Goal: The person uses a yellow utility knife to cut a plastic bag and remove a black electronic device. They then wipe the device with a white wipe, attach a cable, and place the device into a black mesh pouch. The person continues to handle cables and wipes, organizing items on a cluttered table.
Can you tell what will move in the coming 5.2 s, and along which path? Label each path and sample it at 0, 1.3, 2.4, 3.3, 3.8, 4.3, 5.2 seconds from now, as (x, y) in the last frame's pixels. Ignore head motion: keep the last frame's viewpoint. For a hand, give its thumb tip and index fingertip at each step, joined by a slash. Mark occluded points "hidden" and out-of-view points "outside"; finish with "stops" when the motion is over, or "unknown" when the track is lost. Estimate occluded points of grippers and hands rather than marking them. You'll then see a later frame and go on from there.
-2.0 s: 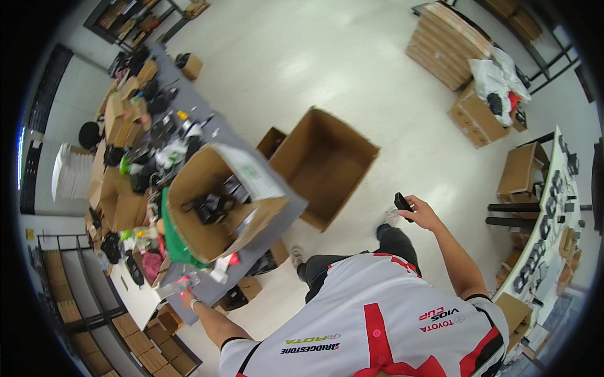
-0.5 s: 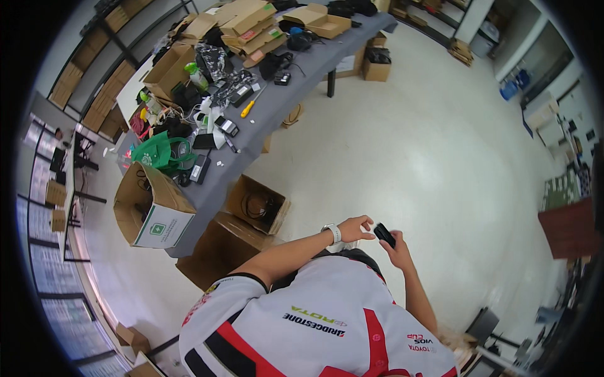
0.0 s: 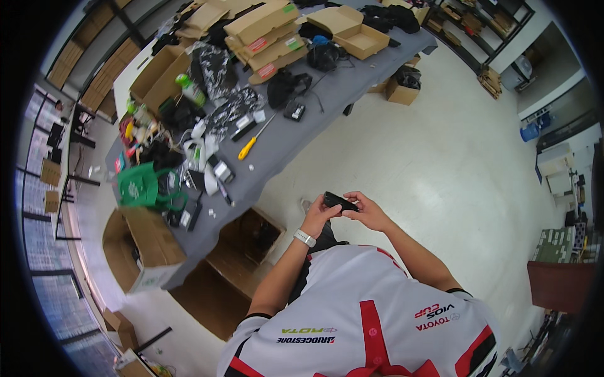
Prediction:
black rectangular battery pack: (339, 203) (377, 74) hidden hidden hidden hidden (344, 64)
black dual-lens camera device: hidden (336, 63) (291, 60) (321, 53) (334, 51) (312, 59) (294, 107)
black mesh cap: (325, 57) (325, 57) (305, 72) (320, 82) (332, 84) (312, 88) (317, 113)
red and teal wipes pack: (120, 163) (120, 163) (120, 163) (120, 163) (125, 166) (118, 167) (277, 119)
white label sticker: hidden (337, 61) (293, 59) (323, 50) (335, 48) (313, 56) (292, 106)
left hand: (338, 206)/(336, 197) (325, 64)/(321, 62) (289, 64)/(287, 66) (127, 159)/(128, 161) (128, 168)/(121, 176) (123, 166)/(114, 178) (282, 142)/(270, 125)
right hand: (345, 213)/(345, 197) (371, 82)/(374, 80) (321, 55)/(314, 50) (318, 58)/(321, 63) (328, 59)/(333, 63) (308, 66)/(315, 71) (303, 104)/(307, 102)

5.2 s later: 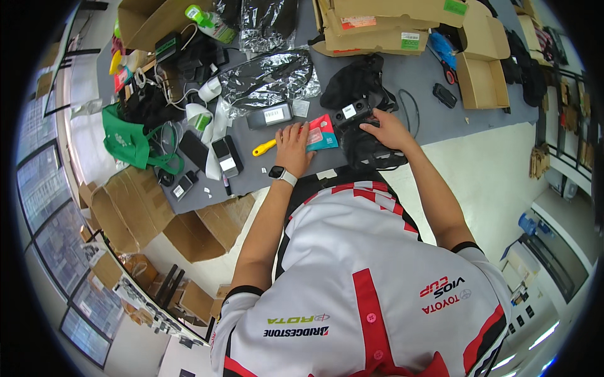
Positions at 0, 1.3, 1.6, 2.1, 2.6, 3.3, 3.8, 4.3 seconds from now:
black dual-lens camera device: (351, 113) (351, 106) (351, 106) (351, 106) (351, 106) (354, 103) (366, 103) (378, 121)
black mesh cap: (371, 148) (378, 137) (378, 137) (378, 137) (378, 137) (396, 128) (405, 131) (392, 147)
red and teal wipes pack: (320, 134) (311, 137) (316, 131) (309, 136) (342, 142) stops
white wipe: hidden hidden hidden (295, 134) (358, 137) (383, 103) (398, 99) (396, 122)
white label sticker: (349, 111) (350, 105) (350, 105) (350, 105) (350, 105) (356, 100) (369, 101) (381, 125)
left hand: (312, 151)/(309, 124) (293, 143)/(291, 139) (310, 136)/(309, 132) (281, 133)/(282, 132) (335, 120)/(326, 117) (363, 117)/(349, 109) (376, 120)/(363, 105) (389, 135)/(384, 114)
right hand: (363, 125)/(369, 118) (328, 159)/(320, 141) (323, 160)/(313, 144) (321, 162)/(312, 142) (363, 140)/(364, 136) (379, 122)/(379, 113) (378, 133)/(394, 106) (397, 125)/(398, 110)

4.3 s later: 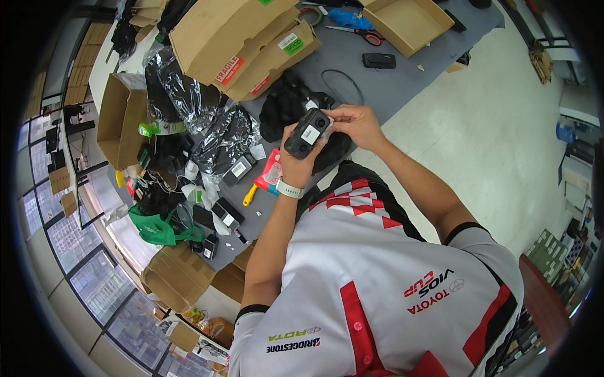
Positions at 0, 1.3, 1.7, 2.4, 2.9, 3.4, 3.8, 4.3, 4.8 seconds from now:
black dual-lens camera device: (308, 133) (316, 143) (315, 138) (314, 129) (314, 130) (303, 136) (305, 132) (307, 138) (307, 139)
black mesh cap: (331, 149) hidden (331, 179) (334, 171) (334, 175) (326, 173) (332, 158) (331, 169) (331, 172)
white wipe: (327, 123) (300, 119) (297, 143) (322, 136) (313, 134) (312, 122) (355, 131) hidden hidden
white label sticker: (311, 135) hidden hidden (316, 123) (318, 122) (313, 125) (310, 127) (314, 132) (313, 132)
left hand: (322, 140)/(307, 124) (320, 148)/(316, 130) (324, 147)/(322, 140) (317, 145)/(315, 130) (320, 144)/(317, 130) (316, 146)/(312, 131) (313, 147)/(307, 133) (319, 145)/(309, 126) (318, 147)/(309, 131)
right hand: (329, 125)/(322, 112) (326, 147)/(314, 123) (328, 156)/(309, 140) (338, 147)/(329, 138) (328, 133)/(327, 124) (324, 137)/(319, 127) (352, 124)/(352, 119) (322, 146)/(321, 138) (322, 146)/(320, 139)

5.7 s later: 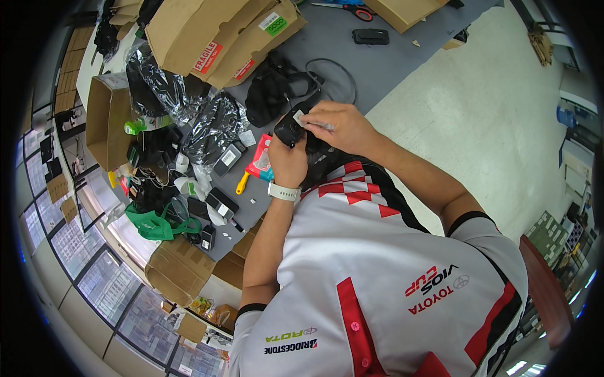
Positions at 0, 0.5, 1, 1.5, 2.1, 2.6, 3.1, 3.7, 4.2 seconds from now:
black dual-lens camera device: (293, 123) (295, 124) (289, 126) (294, 128) (289, 129) (280, 135) (276, 134) (279, 136) (288, 122)
black mesh cap: (322, 156) (324, 162) (321, 156) (320, 163) (315, 157) (307, 161) (309, 149) (310, 159) (304, 148)
white wipe: (324, 125) (324, 121) (325, 116) (323, 125) (353, 83) (370, 60) (309, 96) (318, 117) hidden
white label sticker: (299, 117) (302, 114) (298, 120) (309, 119) (306, 114) (339, 72) stops
tiny white sticker: hidden hidden hidden hidden hidden hidden (279, 126) (283, 131) (291, 121)
left hand: (305, 131)/(296, 116) (304, 133)/(293, 113) (301, 138)/(293, 123) (305, 136)/(295, 117) (296, 144)/(292, 125) (287, 147)/(277, 129) (293, 142)/(274, 120) (297, 150)/(279, 131) (288, 133)/(262, 117)
right hand: (311, 128)/(304, 121) (310, 129)/(311, 123) (309, 128)/(308, 115) (307, 129)/(310, 122) (306, 108)/(306, 99) (365, 56)/(369, 55) (313, 94)/(311, 82) (310, 110)/(312, 109) (295, 140)/(288, 106)

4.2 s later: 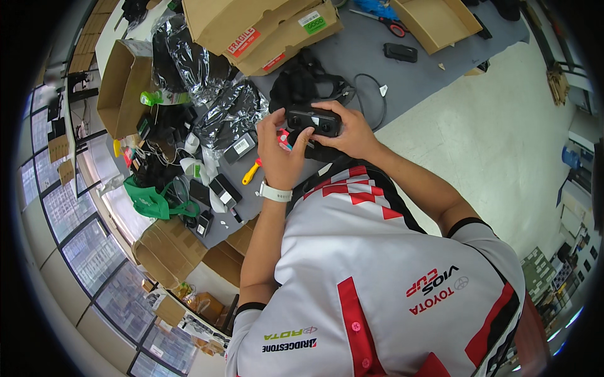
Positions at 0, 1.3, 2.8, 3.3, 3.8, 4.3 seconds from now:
black dual-lens camera device: (313, 121) (313, 131) (307, 133) (317, 106) (329, 87) (329, 87)
black mesh cap: (325, 149) hidden hidden (323, 145) (341, 141) (341, 141)
white label sticker: (383, 90) (383, 90) (383, 90) (383, 90) (395, 86) (379, 99)
tiny white sticker: (315, 121) hidden (304, 137) (307, 116) (343, 104) (327, 113)
left hand: (310, 132)/(288, 111) (311, 139)/(302, 120) (300, 139)/(300, 137) (303, 119)/(305, 119) (338, 107)/(338, 107) (324, 118)/(322, 118)
right hand: (316, 140)/(315, 106) (312, 147)/(316, 112) (309, 148)/(307, 114) (318, 128)/(327, 97) (377, 93)/(388, 91) (372, 91)/(376, 89)

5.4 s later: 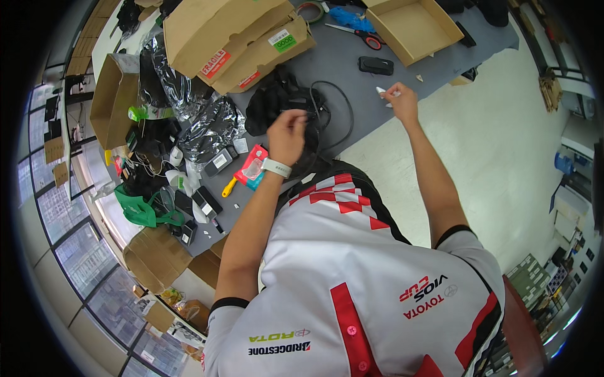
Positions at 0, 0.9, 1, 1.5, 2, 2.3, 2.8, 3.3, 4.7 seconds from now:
black dual-lens camera device: (300, 102) (295, 119) (297, 128) (297, 130) (297, 133) (269, 120) (277, 116) (288, 124) (286, 122)
black mesh cap: (310, 151) (306, 150) (309, 155) (308, 162) (308, 170) (296, 165) (310, 140) (308, 149) (303, 159)
white wipe: (389, 102) (333, 99) (302, 108) (282, 138) (293, 114) (292, 115) (293, 119) (297, 99) (335, 106)
left hand: (303, 120)/(304, 114) (290, 141)/(282, 130) (291, 146)/(283, 129) (284, 154)/(283, 137) (291, 149)/(291, 135) (277, 136)/(273, 125) (302, 141)/(293, 120) (289, 154)/(290, 132) (285, 150)/(285, 132)
right hand: (382, 93)/(388, 95) (338, 105)/(332, 95) (317, 117)/(305, 105) (291, 154)/(278, 127) (304, 114)/(297, 116) (295, 126)/(295, 112) (295, 128)/(290, 114) (302, 112)/(298, 104) (329, 94)/(328, 92)

